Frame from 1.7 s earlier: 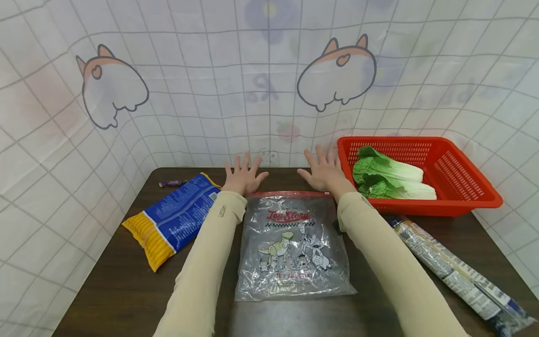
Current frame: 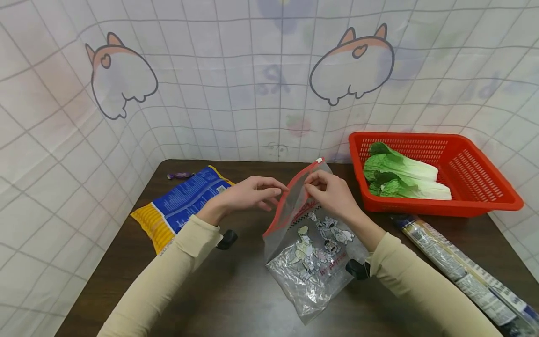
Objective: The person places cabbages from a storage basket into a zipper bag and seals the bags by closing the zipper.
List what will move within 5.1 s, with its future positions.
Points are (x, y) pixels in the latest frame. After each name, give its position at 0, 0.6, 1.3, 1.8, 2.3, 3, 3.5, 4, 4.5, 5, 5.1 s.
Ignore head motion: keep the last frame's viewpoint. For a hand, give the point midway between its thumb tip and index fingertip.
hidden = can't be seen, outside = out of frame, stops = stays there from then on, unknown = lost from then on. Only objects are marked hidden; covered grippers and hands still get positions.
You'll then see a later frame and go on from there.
clear Toy Story zipper bag with red zip: (312, 242) (307, 221) (283, 177) (289, 189) (295, 183) (293, 183) (294, 183) (292, 189) stops
left hand: (283, 191) (288, 172) (307, 175) (300, 168) (293, 159) (290, 161) (287, 163) (286, 176) stops
right hand: (303, 186) (303, 174) (319, 185) (328, 178) (328, 176) (327, 176) (326, 180) (323, 191) (366, 164) (408, 147) (411, 148)

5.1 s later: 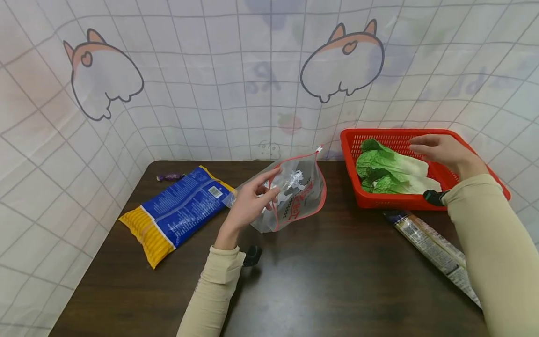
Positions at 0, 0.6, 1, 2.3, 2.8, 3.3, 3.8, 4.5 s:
green and white cabbage: (392, 162) (392, 162) (392, 162) (409, 163) (410, 163) (408, 150) (391, 138) (364, 138)
left hand: (279, 179) (282, 178) (284, 177) (281, 178) (281, 177) (282, 177) (284, 174) (288, 165)
right hand: (403, 145) (398, 153) (394, 163) (404, 160) (405, 159) (407, 146) (393, 138) (375, 143)

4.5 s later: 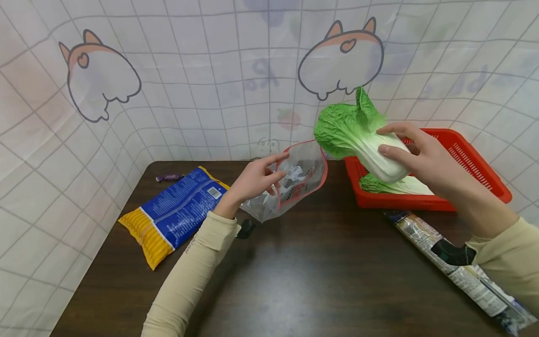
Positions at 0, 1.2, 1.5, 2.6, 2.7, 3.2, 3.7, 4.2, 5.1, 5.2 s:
clear Toy Story zipper bag with red zip: (286, 183) (275, 186) (272, 185) stops
green and white cabbage: (361, 139) (325, 184) (325, 192) (321, 187) (319, 189) (315, 183) (314, 183) (311, 190) (311, 184) (311, 184)
left hand: (287, 165) (281, 160) (282, 161) (288, 163) (288, 163) (289, 165) (288, 166) (285, 162) (279, 172) (279, 173)
right hand: (375, 143) (337, 178) (336, 184) (329, 176) (325, 178) (322, 176) (320, 175) (317, 182) (324, 190) (324, 191)

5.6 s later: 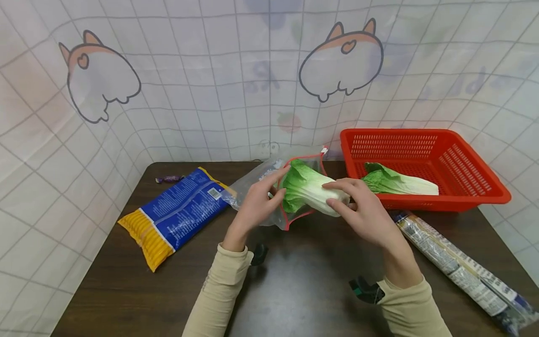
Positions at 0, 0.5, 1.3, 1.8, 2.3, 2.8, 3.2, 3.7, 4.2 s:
clear Toy Story zipper bag with red zip: (269, 187) (269, 186) (275, 180) (269, 184) (275, 179) (278, 177) (272, 179) (272, 193) (285, 200)
green and white cabbage: (312, 189) (310, 184) (314, 180) (307, 184) (306, 178) (306, 174) (297, 172) (293, 201) (302, 210)
left hand: (286, 178) (285, 180) (283, 182) (292, 187) (295, 189) (297, 190) (300, 189) (288, 180) (296, 187)
right hand: (324, 195) (325, 188) (325, 188) (320, 193) (318, 189) (318, 189) (313, 188) (329, 186) (318, 193)

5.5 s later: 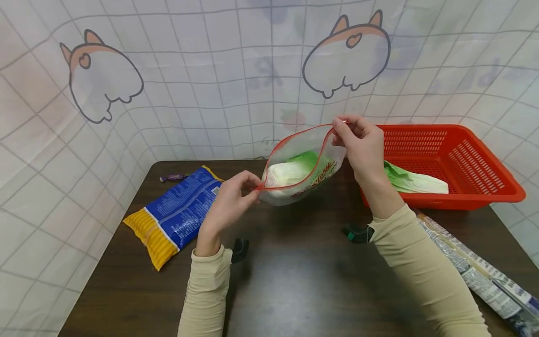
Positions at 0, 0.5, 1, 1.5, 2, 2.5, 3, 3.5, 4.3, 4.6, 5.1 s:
clear Toy Story zipper bag with red zip: (303, 170) (297, 159) (308, 157) (317, 180) (319, 181) (313, 174) (313, 171) (304, 169) (291, 176) stops
green and white cabbage: (291, 170) (282, 161) (295, 174) (310, 191) (311, 192) (306, 186) (304, 185) (300, 195) (276, 167) (276, 166) (279, 172)
left hand: (262, 188) (245, 147) (248, 138) (284, 165) (308, 158) (294, 142) (288, 142) (266, 131) (293, 174) (291, 172) (279, 167)
right hand: (331, 125) (344, 129) unknown

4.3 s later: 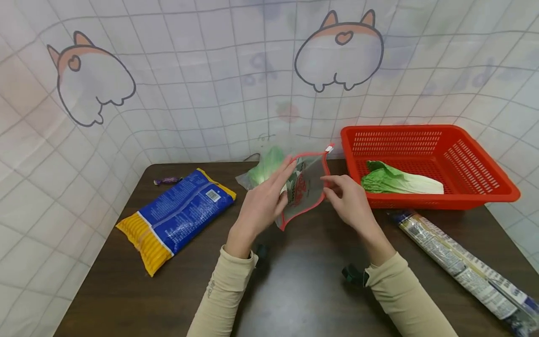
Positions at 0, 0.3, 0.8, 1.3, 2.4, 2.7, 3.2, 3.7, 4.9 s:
green and white cabbage: (403, 182) (403, 182) (403, 182) (403, 182) (403, 182) (403, 182) (403, 182) (403, 182) (410, 172)
left hand: (289, 176) (287, 174) (274, 169) (282, 172) (272, 170) (277, 173) (276, 175) stops
right hand: (320, 184) (321, 186) (322, 188) (320, 186) (324, 190) (341, 189) (394, 161) (406, 171) (406, 169)

